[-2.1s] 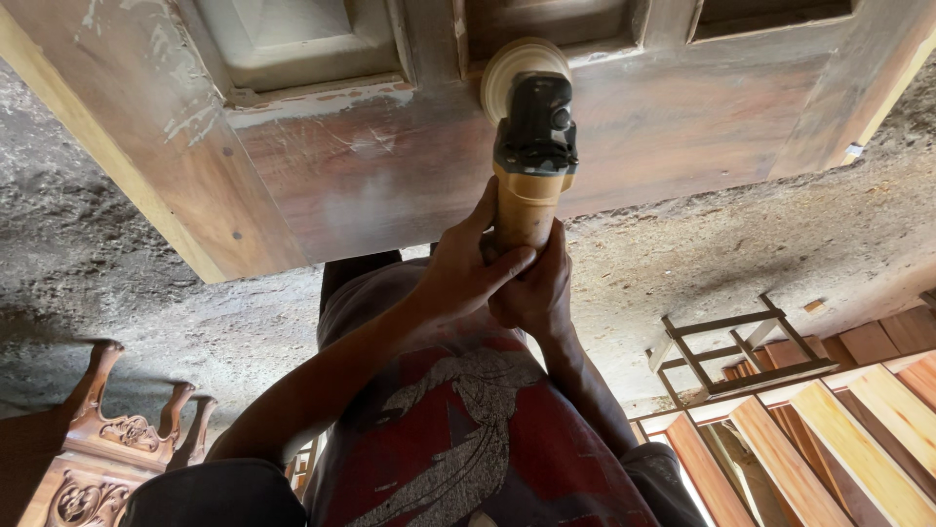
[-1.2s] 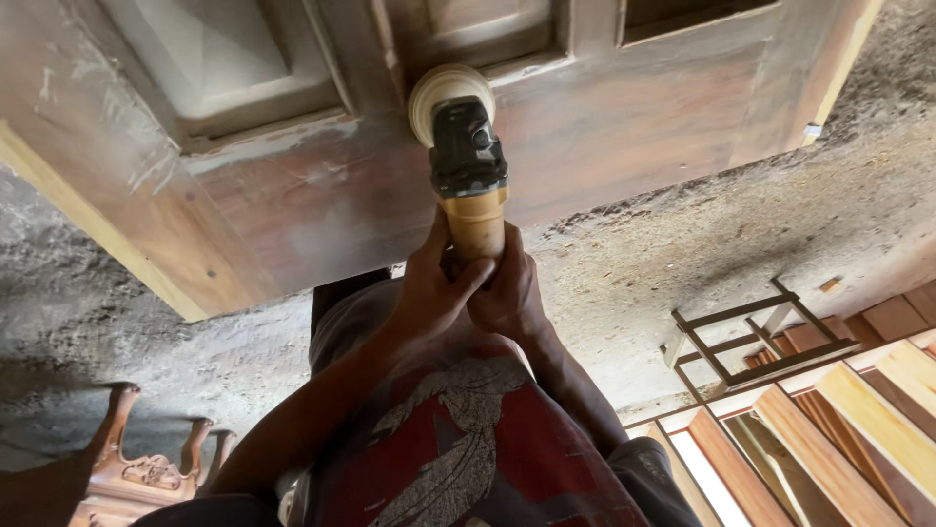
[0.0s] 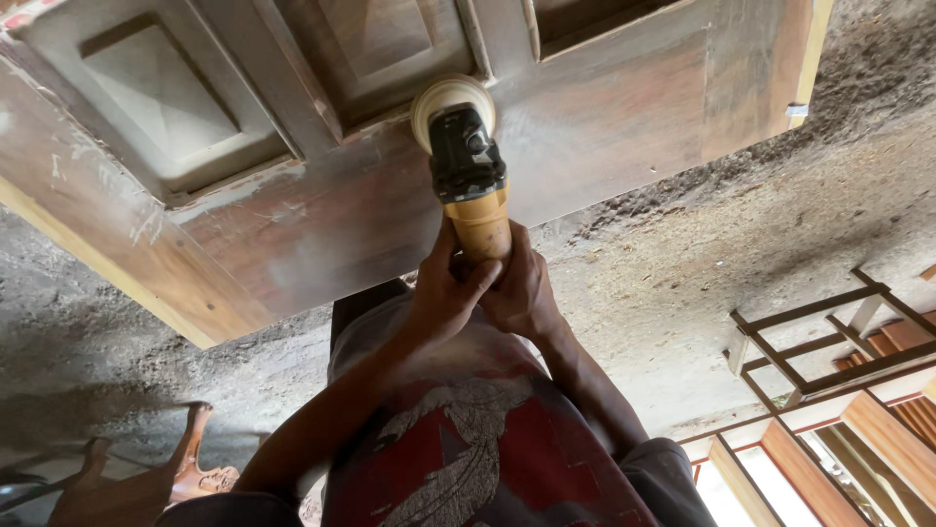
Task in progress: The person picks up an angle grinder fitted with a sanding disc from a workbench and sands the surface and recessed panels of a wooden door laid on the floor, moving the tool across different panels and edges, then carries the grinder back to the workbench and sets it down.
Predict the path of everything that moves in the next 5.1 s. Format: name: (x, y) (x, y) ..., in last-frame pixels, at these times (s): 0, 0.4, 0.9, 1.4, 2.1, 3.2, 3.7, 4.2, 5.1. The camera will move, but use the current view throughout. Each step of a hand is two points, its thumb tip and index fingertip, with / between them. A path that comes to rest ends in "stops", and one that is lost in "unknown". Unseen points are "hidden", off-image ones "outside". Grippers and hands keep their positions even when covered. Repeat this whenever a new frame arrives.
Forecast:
yellow angle grinder with sanding disc: (474, 201) (477, 196) (476, 198) (454, 203) (484, 188) (488, 192) (481, 191) (498, 188) (333, 192)
left hand: (494, 262)/(464, 203) (502, 260)/(472, 201) (502, 259)/(476, 204) (485, 264)/(460, 214) (499, 260)/(467, 201) (509, 257)/(476, 197) (506, 254)/(472, 196) (508, 258)/(468, 201) (411, 306)/(318, 243)
right hand: (468, 262)/(489, 223) (478, 257)/(499, 217) (476, 260)/(498, 221) (459, 266)/(480, 230) (470, 265)/(491, 233) (482, 260)/(505, 221) (480, 260)/(502, 223) (482, 257)/(496, 224) (345, 267)/(335, 220)

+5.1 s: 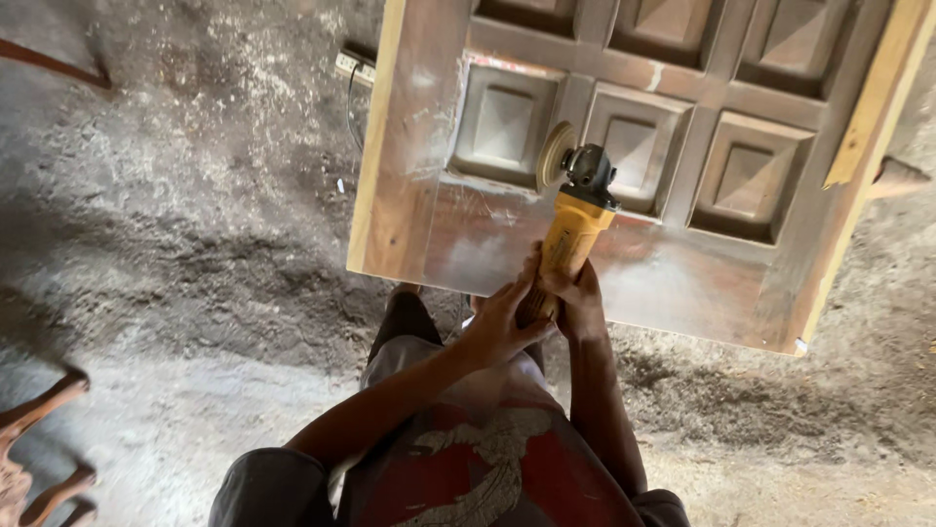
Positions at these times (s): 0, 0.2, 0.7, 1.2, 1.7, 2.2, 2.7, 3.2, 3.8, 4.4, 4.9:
yellow angle grinder with sanding disc: (573, 227) (556, 195) (521, 147) (518, 148) (505, 160) (521, 162) (514, 164) (500, 176) (513, 178) (512, 191) (533, 197)
left hand: (553, 328)/(532, 250) (533, 292)/(515, 216) (527, 212)/(494, 152) (521, 209)/(491, 158) (507, 226)/(479, 174) (525, 227)/(496, 176) (516, 227)/(490, 178) (496, 247)/(473, 191) (514, 243)/(487, 191) (498, 266)/(473, 208) (525, 276)/(495, 200)
right hand: (551, 269)/(546, 246) (538, 214)/(533, 204) (525, 156)/(506, 157) (518, 158)/(504, 159) (502, 173)/(493, 166) (522, 176)/(507, 177) (511, 177)/(498, 176) (499, 189)/(494, 184) (512, 191)/(497, 195) (514, 212)/(504, 205) (526, 210)/(519, 196)

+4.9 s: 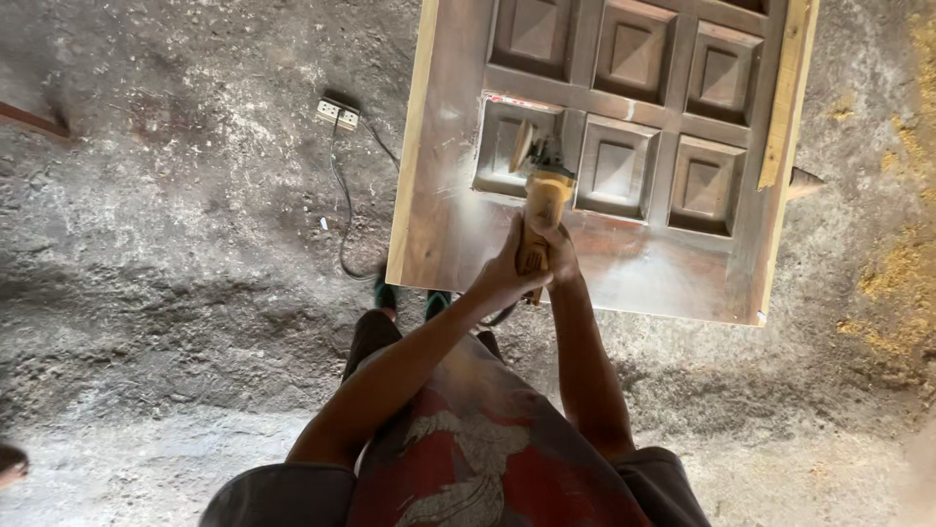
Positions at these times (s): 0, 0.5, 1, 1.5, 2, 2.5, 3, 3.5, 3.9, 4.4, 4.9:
yellow angle grinder with sanding disc: (544, 209) (522, 205) (511, 205) (520, 216) (515, 214) (519, 223) (500, 226) (538, 241) (514, 216) (498, 199) (509, 180)
left hand: (546, 276)/(511, 214) (537, 261)/(499, 209) (525, 260)/(490, 208) (535, 272)/(498, 220) (531, 270)/(491, 218) (537, 276)/(495, 226) (515, 285)/(480, 228) (520, 304)/(510, 236) (472, 273)/(485, 209) (442, 234)/(477, 180) (455, 203)/(493, 164)
right hand: (539, 221)/(527, 212) (519, 214)/(505, 212) (506, 216)/(495, 213) (519, 225)/(505, 224) (511, 224)/(499, 223) (518, 231)/(506, 233) (501, 236)/(485, 231) (531, 251)/(514, 245) (502, 231)/(493, 218) (489, 208)/(483, 195) (502, 184)/(495, 171)

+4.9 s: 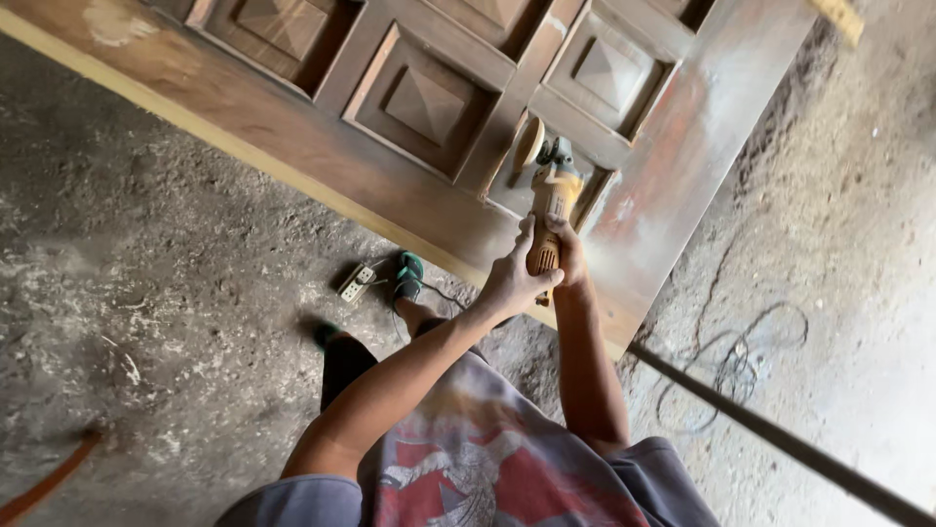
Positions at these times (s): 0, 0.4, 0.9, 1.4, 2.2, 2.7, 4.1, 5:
yellow angle grinder with sanding disc: (553, 205) (543, 209) (536, 228) (517, 230) (517, 246) (522, 253) (534, 348) (793, 284)
left hand: (561, 275)/(525, 212) (538, 278)/(520, 222) (528, 298)/(511, 236) (502, 303)/(495, 248) (500, 319)/(483, 252) (514, 326)/(490, 260) (453, 410)/(488, 327) (749, 374)/(735, 301)
right hand: (554, 214)/(532, 212) (539, 220)/(521, 221) (533, 241)/(514, 240) (510, 246)/(504, 242) (507, 259)/(498, 257) (518, 265)/(501, 265) (506, 344)/(512, 343) (763, 302)/(758, 284)

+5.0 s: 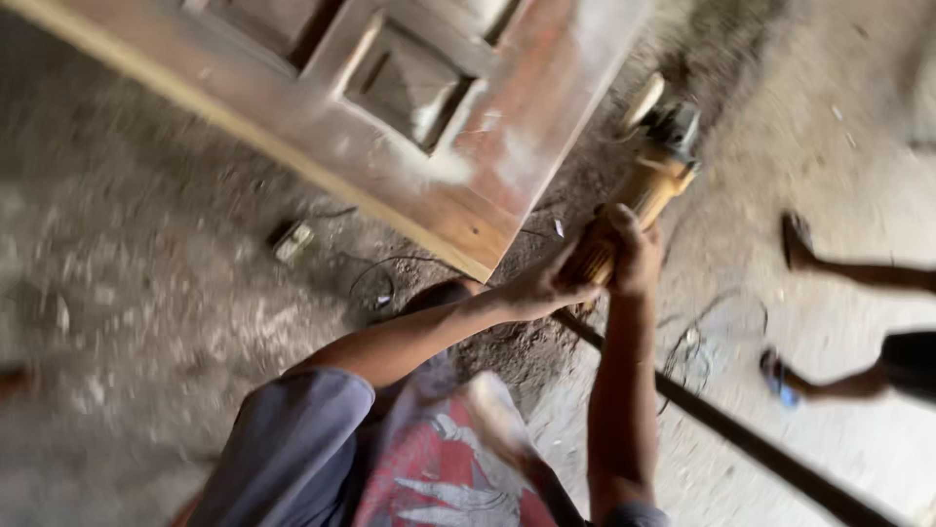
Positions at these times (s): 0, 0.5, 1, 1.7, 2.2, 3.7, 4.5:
yellow angle grinder with sanding disc: (643, 193) (577, 67) (474, 47) (410, 45) (378, 83) (377, 58) (396, 42)
left hand: (596, 292)/(591, 218) (627, 157)/(555, 113) (562, 62)/(480, 87) outside/(434, 66) outside/(404, 93) outside/(409, 72) outside/(425, 55)
right hand: (614, 214)/(617, 200) (578, 99)/(565, 85) (496, 58)/(488, 76) (425, 33)/(426, 49) (386, 67)/(388, 82) (383, 43)/(388, 57) (403, 24)/(409, 38)

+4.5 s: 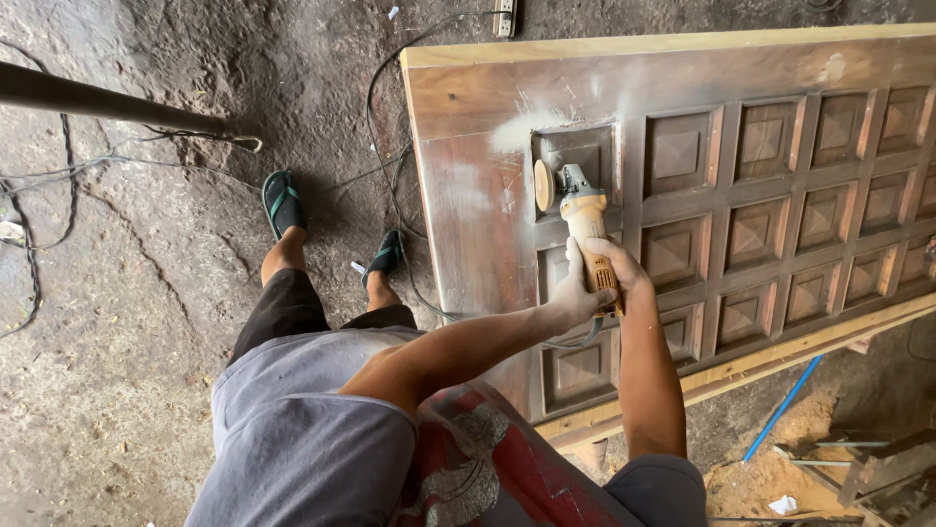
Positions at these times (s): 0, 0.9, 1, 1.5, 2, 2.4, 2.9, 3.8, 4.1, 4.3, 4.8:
yellow angle grinder with sanding disc: (586, 227) (589, 238) (588, 238) (588, 248) (593, 379) (542, 421) (545, 397) (526, 359) (526, 368) (527, 359) (526, 382)
left hand: (613, 294)/(560, 239) (618, 305)/(565, 251) (616, 305)/(564, 251) (592, 328)/(560, 255) (526, 431)/(567, 369) (478, 474)/(527, 401) (496, 466)/(532, 380) (532, 401)/(506, 356) (534, 405)/(505, 361) (536, 404)/(510, 362) (538, 423)/(510, 385)
right hand: (590, 242)/(575, 240) (595, 253)/(577, 252) (593, 253)/(575, 254) (586, 270)/(574, 255) (574, 383)/(568, 372) (524, 419)/(523, 406) (520, 396)/(528, 386) (503, 361)/(509, 382) (498, 371)/(508, 398) (502, 365)/(507, 390) (499, 388)/(506, 412)

